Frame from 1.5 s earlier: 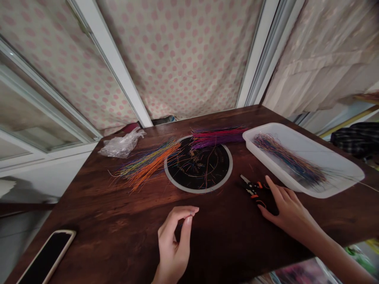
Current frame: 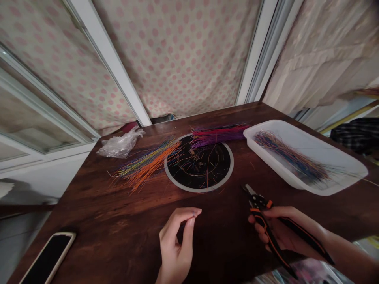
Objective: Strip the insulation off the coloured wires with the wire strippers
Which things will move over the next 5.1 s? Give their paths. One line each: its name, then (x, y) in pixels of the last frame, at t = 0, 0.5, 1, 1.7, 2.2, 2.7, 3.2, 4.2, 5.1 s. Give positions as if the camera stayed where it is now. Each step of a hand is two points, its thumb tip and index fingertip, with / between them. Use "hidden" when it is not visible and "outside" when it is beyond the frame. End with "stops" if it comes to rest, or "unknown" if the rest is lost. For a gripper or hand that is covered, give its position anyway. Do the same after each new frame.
black and orange wire strippers: (262, 209) (249, 193) (233, 196) (265, 179) (230, 196) (228, 198) (228, 199) stops
left hand: (191, 217)/(199, 217) (229, 242)/(236, 254) (243, 251)/(249, 268) (221, 240)/(224, 252) (200, 240)/(203, 247) (205, 239)/(189, 230) unknown
right hand: (260, 209)/(251, 221) (235, 199)/(233, 209) (220, 209)/(214, 206) (241, 187)/(236, 182) (234, 184)/(219, 171) (232, 180)/(218, 172) (227, 183)/(214, 174) (226, 185)/(212, 177) (228, 187)/(213, 180)

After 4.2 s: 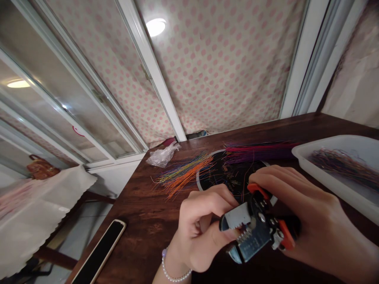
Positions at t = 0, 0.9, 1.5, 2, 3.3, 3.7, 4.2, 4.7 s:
black and orange wire strippers: (266, 220) (266, 221) (266, 220) (267, 219) (268, 219) (266, 214) (266, 212) (268, 210)
left hand: (242, 234)/(231, 239) (241, 234)/(227, 241) (240, 241)/(229, 239) (240, 239)/(226, 232) (241, 238)/(226, 236) (241, 233)/(230, 232) (241, 233)/(230, 235) (232, 227)/(223, 233)
right hand: (266, 203)/(248, 191) (268, 207)/(249, 194) (269, 210)/(250, 194) (264, 205)/(250, 195) (267, 206)/(250, 192) (268, 202)/(252, 191) (270, 199)/(255, 191) (273, 199)/(255, 185)

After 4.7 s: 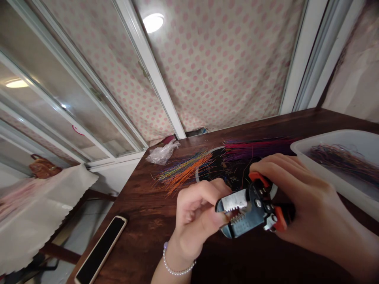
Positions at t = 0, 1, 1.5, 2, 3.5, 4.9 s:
left hand: (225, 218)/(218, 226) (227, 224)/(218, 227) (227, 222)/(223, 231) (226, 221)/(225, 230) stops
right hand: (268, 192)/(250, 180) (265, 194)/(250, 182) (264, 196)/(252, 184) (263, 196)/(252, 186) (267, 195)/(253, 190) (266, 193)/(254, 189)

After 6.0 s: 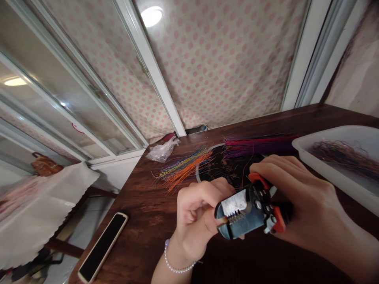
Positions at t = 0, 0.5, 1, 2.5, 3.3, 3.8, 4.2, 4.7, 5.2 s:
left hand: (223, 222)/(223, 227) (224, 224)/(222, 231) (225, 225)/(221, 230) (228, 228)/(214, 234) (226, 231)/(219, 236) (225, 231)/(217, 235) stops

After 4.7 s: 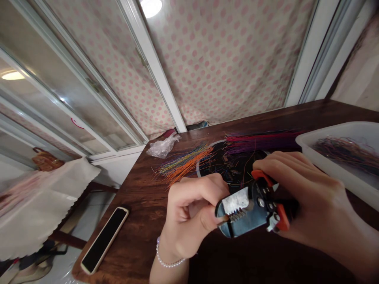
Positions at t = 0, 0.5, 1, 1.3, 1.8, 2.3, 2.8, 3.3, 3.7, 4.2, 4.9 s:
left hand: (231, 225)/(220, 228) (231, 225)/(218, 228) (230, 225)/(216, 228) (231, 223)/(218, 226) (233, 221)/(223, 227) (231, 214)/(228, 227) (231, 214)/(226, 225) (233, 214)/(225, 228) (237, 218)/(224, 229) (230, 214)/(226, 229) (233, 209)/(231, 222)
right hand: (263, 187)/(258, 186) (268, 190)/(259, 187) (265, 187)/(257, 184) (267, 189)/(257, 184) (270, 185)/(258, 180) (265, 183)/(260, 181) (264, 183)/(256, 178) (268, 186)/(258, 182) (270, 186)/(260, 182) (268, 187)/(260, 184) (270, 194)/(258, 186)

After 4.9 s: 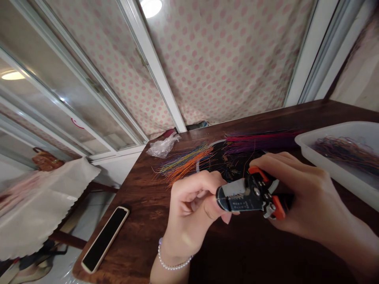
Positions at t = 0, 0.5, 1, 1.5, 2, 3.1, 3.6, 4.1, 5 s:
black and orange wire strippers: (263, 193) (280, 179) (300, 177) (299, 177) (271, 177) (286, 168) (288, 165) (258, 169) (259, 185)
short blue wire: hidden (226, 196) (252, 201) (249, 201) hidden hidden (237, 177) (219, 154) (238, 168)
left hand: (232, 206)/(230, 219) (227, 198)/(236, 215) (258, 206)/(259, 219) (248, 201)/(245, 219) (225, 197)/(227, 207) (234, 184)/(239, 191) (230, 175)/(233, 184) (220, 168)/(218, 174) (232, 186)/(224, 187)
right hand: (268, 192)/(257, 184) (247, 187)/(250, 194) (257, 195)/(253, 198) (255, 193)/(263, 206) (250, 184)/(251, 196) (255, 178)/(251, 181) (255, 175)/(257, 181) (258, 182)/(242, 163) (266, 193)/(249, 177)

